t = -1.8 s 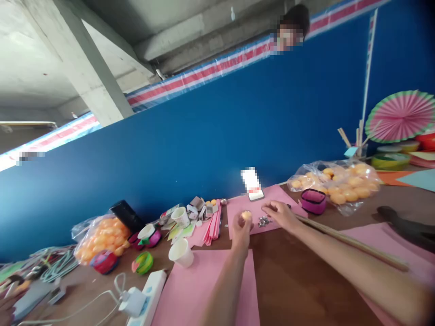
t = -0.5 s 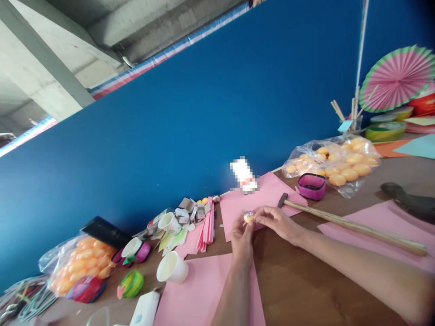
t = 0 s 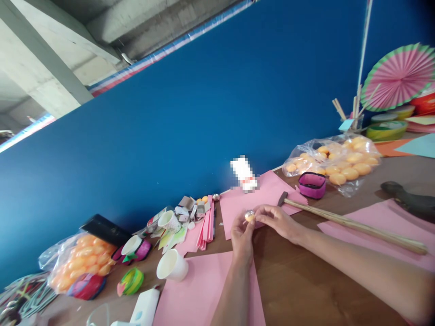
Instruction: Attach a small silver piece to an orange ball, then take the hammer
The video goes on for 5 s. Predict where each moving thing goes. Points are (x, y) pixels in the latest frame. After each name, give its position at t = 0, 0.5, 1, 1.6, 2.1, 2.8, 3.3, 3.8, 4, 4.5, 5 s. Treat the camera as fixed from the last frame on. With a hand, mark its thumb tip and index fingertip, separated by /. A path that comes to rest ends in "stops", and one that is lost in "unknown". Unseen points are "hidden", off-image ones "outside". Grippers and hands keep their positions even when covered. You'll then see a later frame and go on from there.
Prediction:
orange ball: (250, 218) (258, 223) (242, 218) (242, 211) (252, 214) stops
left hand: (252, 220)/(245, 210) (261, 228)/(251, 215) (239, 221)/(238, 215) (243, 213)/(239, 209) (253, 217)/(247, 207) stops

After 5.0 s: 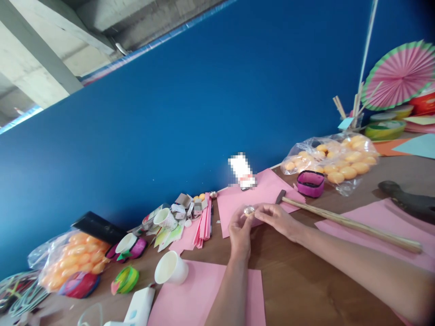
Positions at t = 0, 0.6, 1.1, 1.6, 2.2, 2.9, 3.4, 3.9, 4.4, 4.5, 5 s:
left hand: (252, 215)/(245, 205) (252, 216)/(245, 205) (253, 216)/(246, 204) (250, 213)/(246, 204) (246, 213)/(245, 207) (239, 212)/(241, 209) (239, 213)/(240, 205) stops
right hand: (255, 213)/(254, 218) (256, 213)/(257, 211) (256, 213)/(256, 212) (256, 212)/(255, 207) (259, 216)/(249, 211) (274, 209)/(266, 210) (271, 209)/(268, 212) (264, 209)/(263, 214) (261, 211)/(259, 213) stops

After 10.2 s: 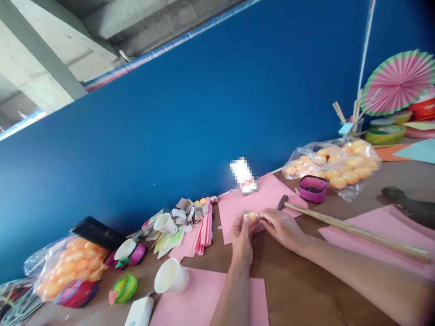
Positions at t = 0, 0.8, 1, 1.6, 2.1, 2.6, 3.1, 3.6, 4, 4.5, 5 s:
left hand: (247, 218)/(248, 211) (247, 219)/(243, 208) (248, 218)/(244, 208) (249, 218)/(245, 208) (254, 221)/(245, 208) (256, 220)/(248, 208) (255, 220)/(247, 208) (255, 221)/(246, 208) (254, 220)/(247, 208) (255, 221)/(248, 209) (257, 222)/(251, 208)

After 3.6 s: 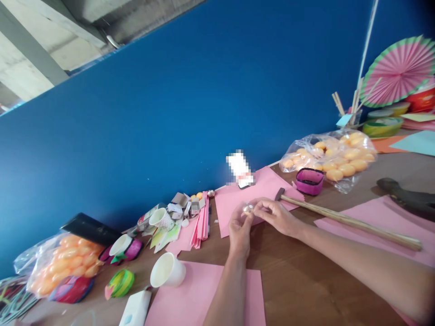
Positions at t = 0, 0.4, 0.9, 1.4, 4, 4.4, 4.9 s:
hammer with long wooden handle: (347, 220) (347, 220) (347, 220) (347, 220) hidden (301, 234) (307, 230)

